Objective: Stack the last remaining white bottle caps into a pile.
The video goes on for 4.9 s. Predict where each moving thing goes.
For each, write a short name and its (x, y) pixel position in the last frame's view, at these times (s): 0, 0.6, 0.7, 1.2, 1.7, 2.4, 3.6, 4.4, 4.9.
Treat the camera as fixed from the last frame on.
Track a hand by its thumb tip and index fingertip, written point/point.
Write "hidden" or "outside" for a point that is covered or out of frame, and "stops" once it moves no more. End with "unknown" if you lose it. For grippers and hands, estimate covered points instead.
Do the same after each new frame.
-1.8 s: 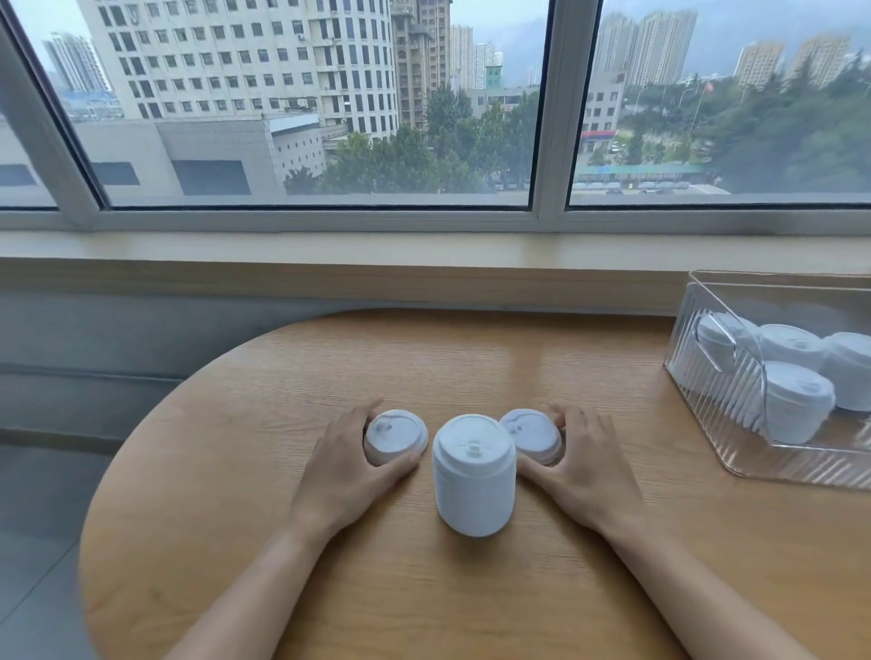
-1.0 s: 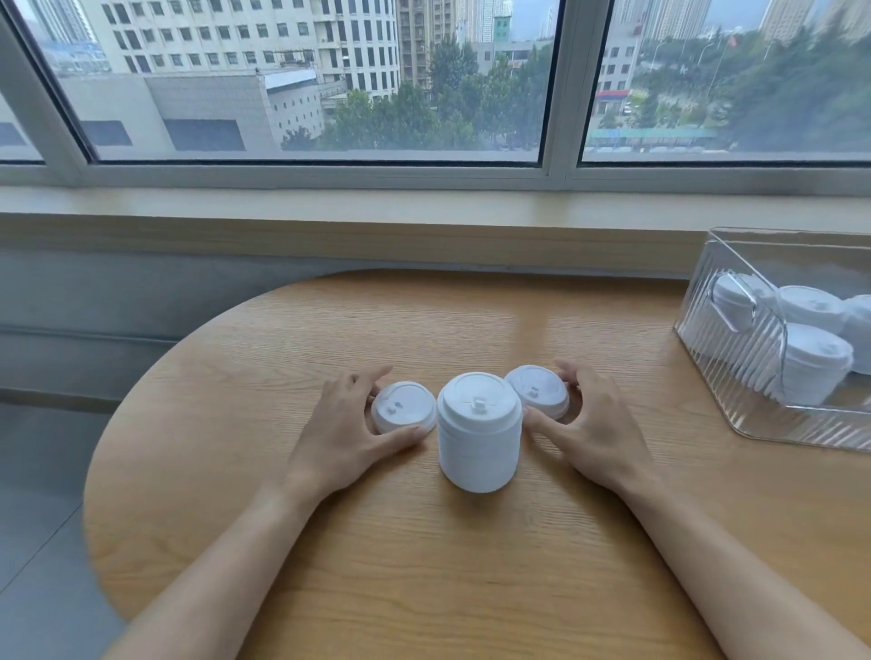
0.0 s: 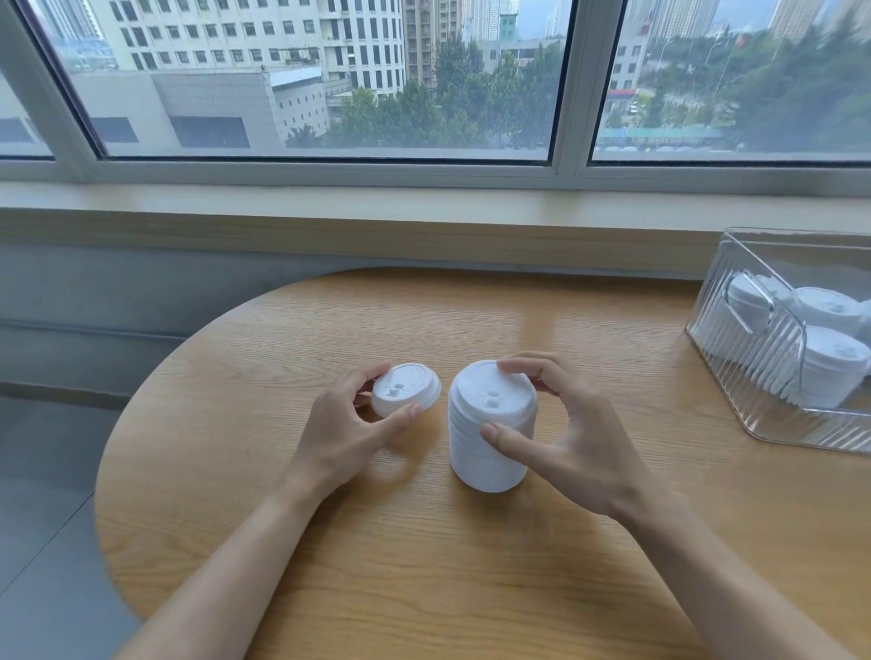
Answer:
white plastic lid: (406, 386) (493, 380) (491, 384) (499, 389) (494, 390) (465, 357) (498, 390) stops
left hand: (419, 408)/(393, 362) (507, 422)/(484, 352) (511, 428)/(487, 355) (530, 435)/(491, 367) (507, 444)/(495, 363) (492, 403)/(471, 332) (515, 433)/(517, 350) (490, 409)/(484, 363) (472, 393)/(479, 369)
right hand: (488, 434)/(496, 371) (489, 468)/(504, 381) (491, 463)/(502, 390) (495, 462)/(504, 393) (493, 467)/(502, 398) (492, 479)/(505, 392) (491, 468)/(507, 386) (530, 401)/(514, 371) (529, 395)/(514, 374)

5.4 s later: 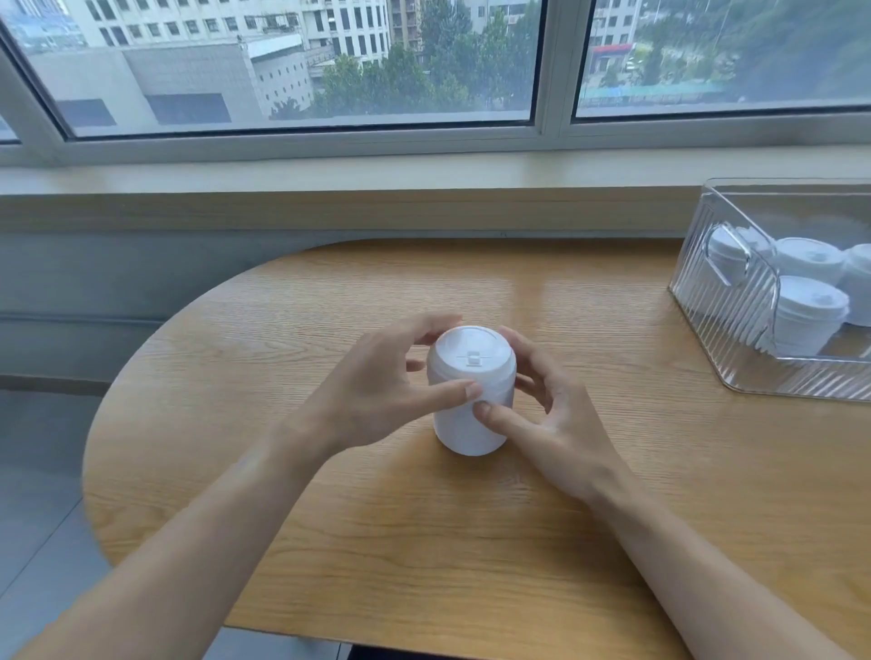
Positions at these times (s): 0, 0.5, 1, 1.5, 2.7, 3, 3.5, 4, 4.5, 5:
white plastic lid: (471, 352) (456, 331) (469, 349) (466, 341) (469, 354) (468, 359) (470, 357) (471, 368) stops
left hand: (479, 386)/(460, 317) (462, 362)/(441, 306) (475, 390)/(466, 324) (474, 376)/(468, 329) (478, 377)/(464, 327) (480, 393)/(467, 332) (462, 369)/(456, 335) (463, 389)/(460, 342) (444, 343)/(451, 333) (450, 344)/(451, 333)
right hand: (474, 406)/(488, 331) (470, 401)/(485, 336) (468, 407)/(487, 335) (470, 415)/(489, 338) (497, 353)/(483, 327) (492, 358)/(478, 332) (488, 364)/(477, 333) (489, 382)/(479, 345) (501, 348)/(484, 335) (499, 345)/(489, 329)

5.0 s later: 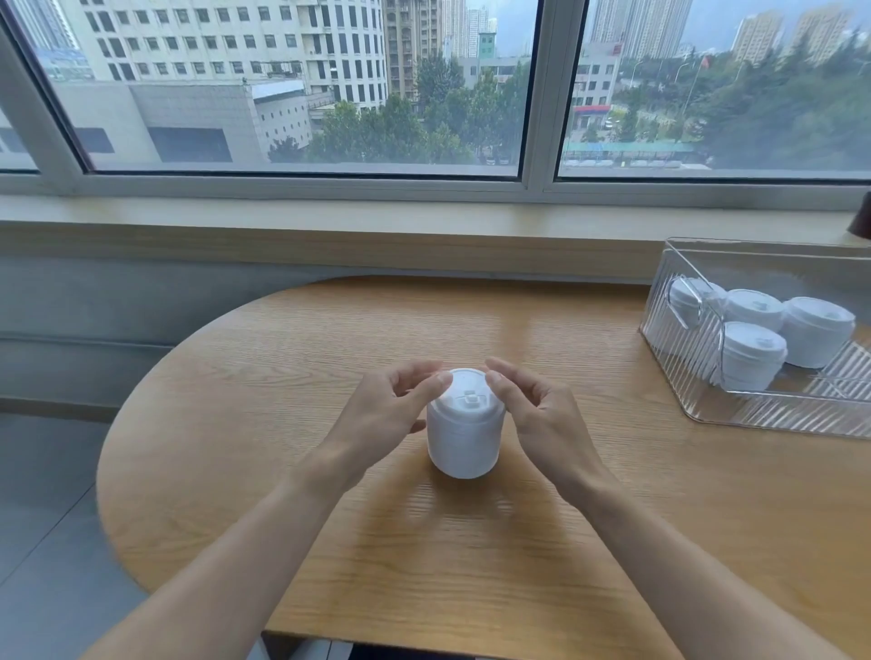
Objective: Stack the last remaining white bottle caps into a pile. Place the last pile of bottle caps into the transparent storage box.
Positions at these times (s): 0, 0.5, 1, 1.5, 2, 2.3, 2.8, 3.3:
white plastic lid: (465, 391) (464, 392) (465, 390) (476, 399) (805, 296) outside (839, 322) (824, 329)
stack of white plastic lids: (464, 425) (464, 427) (465, 426) (476, 429) (786, 338) outside (830, 352) (814, 355)
left hand: (448, 372)/(449, 363) (458, 397)/(458, 379) (459, 389)/(451, 372) (437, 402)/(465, 405) (618, 332)/(637, 347) (634, 351)/(643, 353) (632, 358)/(642, 358) (634, 362)/(647, 363)
right hand: (491, 374)/(481, 361) (479, 398)/(472, 376) (484, 387)/(483, 357) (446, 469)/(501, 373) (739, 390)/(842, 275) (862, 365)/outside (818, 387)/(850, 344) (798, 391)/(815, 356)

